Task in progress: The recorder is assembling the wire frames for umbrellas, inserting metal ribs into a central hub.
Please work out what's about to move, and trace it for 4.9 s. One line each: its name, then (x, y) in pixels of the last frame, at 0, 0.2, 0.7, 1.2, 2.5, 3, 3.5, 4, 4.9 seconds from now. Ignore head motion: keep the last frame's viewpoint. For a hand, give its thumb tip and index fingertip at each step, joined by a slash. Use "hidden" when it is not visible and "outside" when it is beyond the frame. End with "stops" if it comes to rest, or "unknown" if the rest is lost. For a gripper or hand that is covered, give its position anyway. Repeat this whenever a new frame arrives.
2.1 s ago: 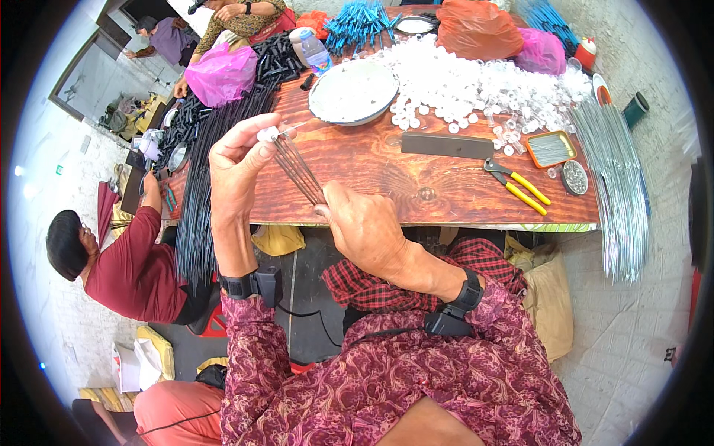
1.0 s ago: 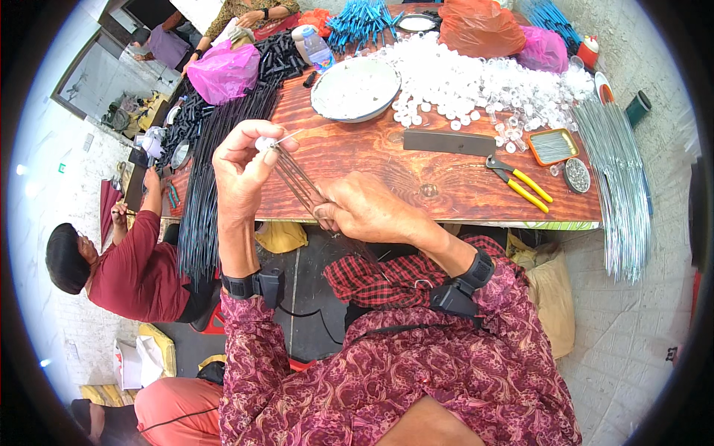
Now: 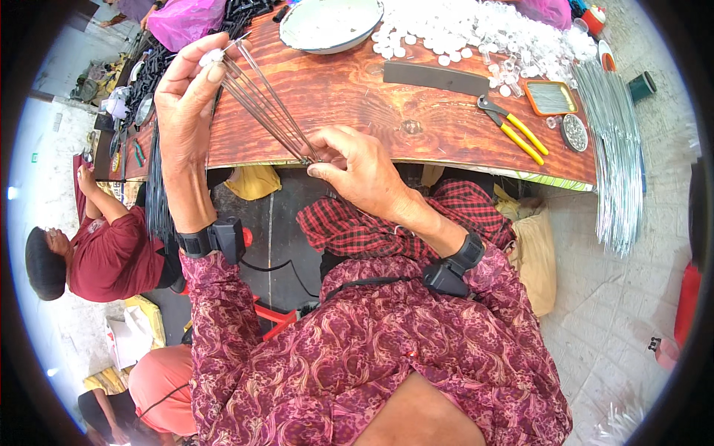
umbrella rib bundle with white hub: (284, 132) (286, 129) (280, 144) (278, 145) (281, 145) (277, 145) (293, 136) (318, 137) (328, 126)
left hand: (213, 69)/(218, 37) (214, 66)/(220, 33) (206, 100)/(220, 59) (226, 94)/(214, 61) (227, 87)/(218, 51) (222, 78)/(222, 50) (243, 82)/(252, 36) (269, 81)/(284, 34) (304, 69)/(316, 21)
right hand: (314, 169)/(313, 149) (316, 169)/(316, 151) (318, 178)/(312, 167) (317, 180)/(314, 167) (320, 182)/(326, 179) (324, 186)/(340, 177) (315, 154)/(319, 142) (308, 82)/(308, 102) (309, 66)/(309, 80)

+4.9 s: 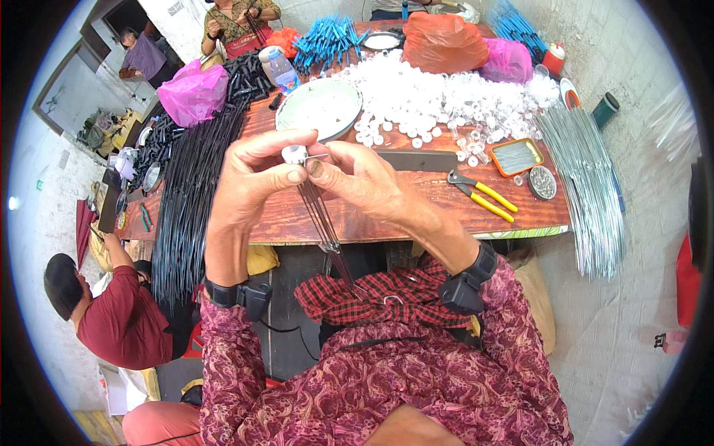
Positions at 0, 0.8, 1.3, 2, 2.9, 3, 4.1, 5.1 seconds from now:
umbrella rib bundle with white hub: (320, 219) (326, 208) (329, 210) (332, 215) (324, 209) (322, 207) (342, 218) (331, 226)
yellow-handled cutting pliers: (479, 193) (479, 193) (479, 193) (479, 193) (482, 200) (478, 196) (410, 183) (402, 191)
left hand: (300, 176)/(307, 132) (323, 149)/(322, 118) (328, 141)/(325, 112) (333, 147)/(333, 118) (286, 138)/(311, 101) (283, 139)/(312, 100) (318, 146)/(359, 130) (298, 155)/(346, 135)
right hand: (303, 173)/(303, 178) (329, 147)/(340, 137) (342, 143)/(350, 138) (352, 136)/(351, 145) (482, 211)/(492, 203) (481, 206)/(491, 199) (413, 197)/(426, 219) (404, 203)/(418, 220)

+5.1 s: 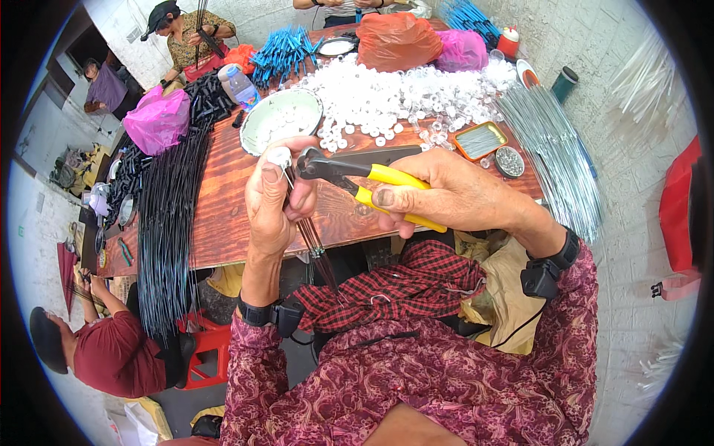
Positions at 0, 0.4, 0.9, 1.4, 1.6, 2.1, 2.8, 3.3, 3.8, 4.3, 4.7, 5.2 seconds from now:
yellow-handled cutting pliers: (370, 186) (364, 186) (385, 184) (375, 185) (377, 187) (383, 186) (361, 194) (371, 182) (363, 192) (335, 206) (366, 193) (381, 184)
left hand: (266, 165)/(310, 140) (258, 165)/(308, 147) (285, 164)/(325, 153) (288, 163)/(317, 132) (287, 168)/(317, 141) (293, 165)/(320, 150) (279, 167)/(307, 150) (281, 170)/(307, 146) (274, 174)/(301, 151) (252, 179)/(282, 156) (299, 177)/(307, 147) (311, 165)/(318, 137)
right hand: (375, 197)/(391, 213) (371, 200)/(373, 208) (389, 207)/(411, 193) (379, 197)/(389, 204) (387, 205)/(388, 193) (391, 200)/(398, 196) (370, 206)/(372, 219) (381, 201)/(387, 192) (368, 215)/(375, 208) (337, 218)/(337, 232) (372, 226)/(386, 217) (410, 169)/(402, 221)

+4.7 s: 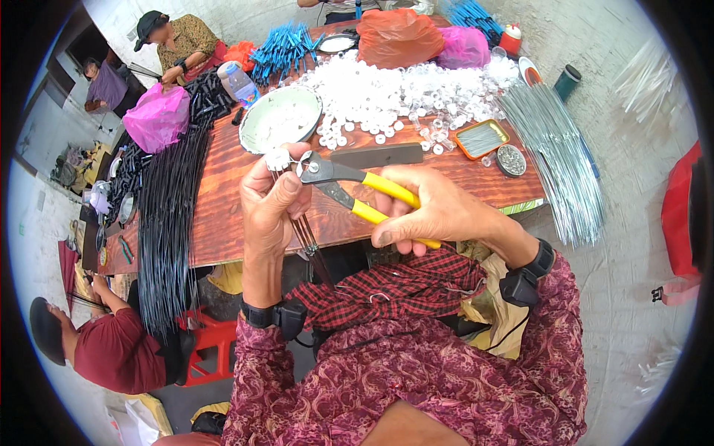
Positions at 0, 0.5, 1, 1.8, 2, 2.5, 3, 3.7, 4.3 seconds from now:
umbrella rib bundle with white hub: (302, 230) (311, 224) (307, 231) (309, 226) (311, 225) (310, 229) (316, 237) (307, 234) (308, 232)
yellow-handled cutting pliers: (361, 194) (377, 185) (377, 179) (366, 175) (368, 172) (370, 171) (373, 209) (359, 199) (364, 187)
left hand: (295, 177)/(304, 146) (308, 165)/(314, 136) (302, 165)/(306, 135) (280, 165)/(307, 140) (283, 161)/(305, 140) (282, 163)/(299, 132) (287, 187)/(313, 156) (277, 171)/(302, 145) (278, 163)/(296, 132)
right hand: (368, 227)/(384, 218) (408, 169)/(400, 221) (412, 171)/(419, 211) (387, 201)/(395, 186) (396, 210)/(411, 153) (397, 195)/(403, 145) (394, 191)/(392, 261) (377, 242)/(371, 219) (391, 214)/(358, 180)

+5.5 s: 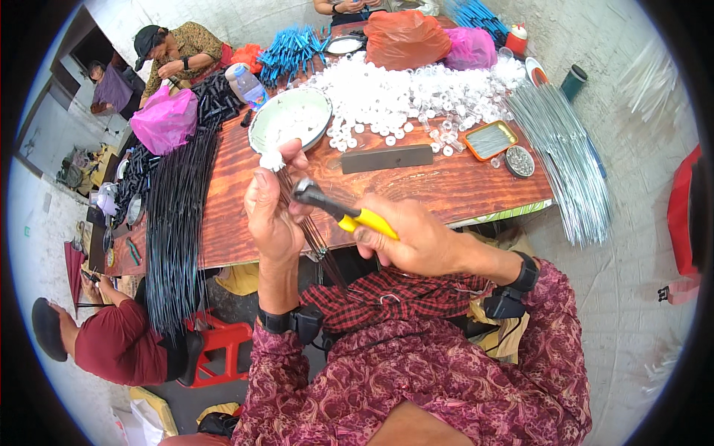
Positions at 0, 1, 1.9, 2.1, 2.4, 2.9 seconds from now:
yellow-handled cutting pliers: (355, 217) (358, 203) (341, 217) (329, 223) (324, 220) (338, 222)
right hand: (359, 239)/(358, 227) (374, 219)/(358, 225) (343, 229)/(333, 241) (329, 231)/(316, 239) (323, 227)/(306, 234) (343, 227)/(321, 252)

